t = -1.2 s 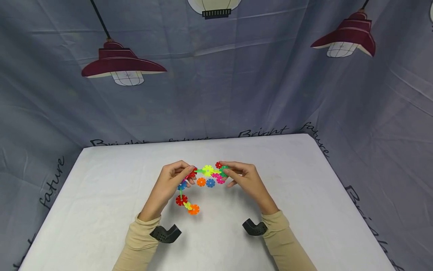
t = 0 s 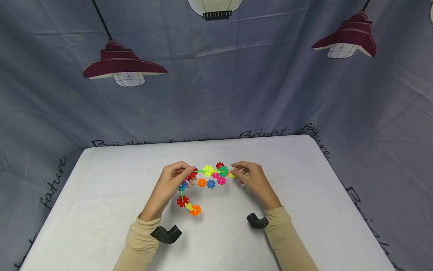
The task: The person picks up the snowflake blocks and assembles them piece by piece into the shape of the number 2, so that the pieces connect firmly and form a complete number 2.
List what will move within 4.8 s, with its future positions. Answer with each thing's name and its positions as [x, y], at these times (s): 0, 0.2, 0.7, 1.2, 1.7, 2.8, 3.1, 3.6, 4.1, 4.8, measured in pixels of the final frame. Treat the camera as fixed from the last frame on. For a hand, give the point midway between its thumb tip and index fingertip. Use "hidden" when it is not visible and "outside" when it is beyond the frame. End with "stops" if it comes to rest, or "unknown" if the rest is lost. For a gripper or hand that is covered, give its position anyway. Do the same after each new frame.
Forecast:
yellow snowflake block: [233, 175] [234, 173] [232, 179] [232, 170] [231, 170] [231, 171] [230, 170] [228, 170] [228, 169] [227, 165]
pink snowflake block: [221, 181] [221, 181] [221, 181] [221, 181] [221, 181] [221, 181] [221, 181] [221, 181] [224, 180] [237, 165]
right hand: [235, 170] [237, 175] [236, 178] [237, 173] [235, 173] [234, 174] [234, 172] [228, 180] [226, 182] [241, 163]

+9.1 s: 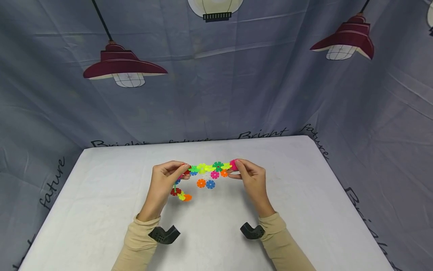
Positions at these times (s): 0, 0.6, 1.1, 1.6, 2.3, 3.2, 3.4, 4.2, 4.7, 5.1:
multicolored snowflake block chain: [186, 171] [184, 170] [184, 168] [186, 175] [189, 186] [184, 191] [183, 191] [183, 194] [180, 189] [175, 184]
green snowflake block: [218, 166] [215, 166] [216, 164] [215, 167] [206, 177] [203, 178] [203, 179] [205, 181] [207, 187] [196, 195]
yellow snowflake block: [227, 166] [224, 166] [225, 165] [225, 166] [214, 175] [211, 175] [211, 177] [211, 179] [214, 187] [201, 199]
pink snowflake block: [234, 165] [232, 166] [233, 165] [233, 165] [223, 169] [218, 172] [218, 173] [217, 175] [220, 188] [207, 203]
left hand: [193, 167] [190, 165] [189, 163] [196, 169] [207, 178] [207, 178] [207, 179] [208, 178] [190, 181] [202, 218]
right hand: [237, 163] [235, 163] [235, 164] [235, 163] [222, 172] [220, 173] [219, 174] [219, 172] [224, 187] [212, 201]

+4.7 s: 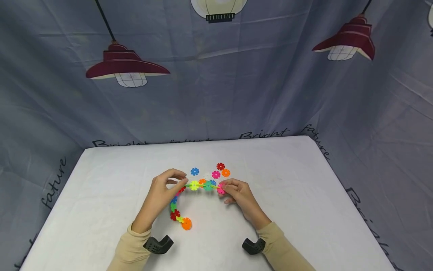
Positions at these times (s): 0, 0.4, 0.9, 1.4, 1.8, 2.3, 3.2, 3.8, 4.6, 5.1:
multicolored snowflake block chain: [181, 189] [176, 184] [179, 180] [190, 177] [190, 176] [189, 176] [189, 172] [190, 172] stops
green snowflake block: [208, 187] [197, 195] [190, 200] [191, 202] [190, 200] [189, 201] [186, 195] stops
yellow snowflake block: [215, 187] [203, 199] [192, 206] [191, 208] [190, 207] [188, 207] [184, 203] [184, 203] [182, 202] [183, 199]
pink snowflake block: [222, 188] [208, 203] [194, 214] [190, 217] [189, 215] [187, 215] [183, 211] [183, 212] [181, 211] [182, 208]
orange snowflake block: [202, 181] [202, 181] [202, 181] [202, 181] [202, 184] [197, 200] [188, 204] [186, 206] [184, 204] [185, 201]
left hand: [192, 181] [204, 218] [193, 204] [190, 216] [192, 221] [187, 211] [186, 209] [186, 209] [183, 208] [183, 205]
right hand: [225, 187] [213, 201] [198, 212] [201, 205] [205, 185] [201, 200] [194, 206] [192, 208] [190, 206] [190, 203]

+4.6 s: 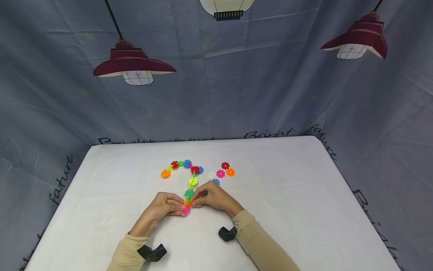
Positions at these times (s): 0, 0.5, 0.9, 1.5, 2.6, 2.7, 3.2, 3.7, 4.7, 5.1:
multicolored snowflake block chain: [195, 170] [195, 167] [187, 164] [187, 165] [200, 168] stops
green snowflake block: [189, 194] [189, 191] [183, 188] [184, 187] [193, 191] stops
pink snowflake block: [185, 210] [187, 207] [181, 202] [182, 201] [189, 204] stops
blue snowflake block: [200, 170] [200, 170] [199, 171] [202, 179] [202, 196] [202, 196] [199, 198] stops
right hand: [194, 205] [195, 202] [202, 174] [203, 179] [205, 195] [205, 195] [202, 197] [202, 196] [202, 196] [219, 184]

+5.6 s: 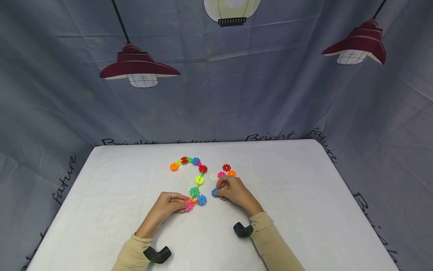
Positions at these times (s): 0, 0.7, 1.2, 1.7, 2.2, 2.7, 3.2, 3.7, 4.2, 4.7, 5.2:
blue snowflake block: [215, 193] [209, 198] stops
white snowflake block: [212, 177] [212, 177] [212, 177] [212, 177] [213, 185] [217, 196] [214, 199] [217, 197] [216, 194] [215, 196] [214, 193]
right hand: [220, 193] [212, 199] [211, 200] [217, 179] [219, 185] [222, 195] [218, 197] [220, 195] [220, 193] [218, 194] [217, 190]

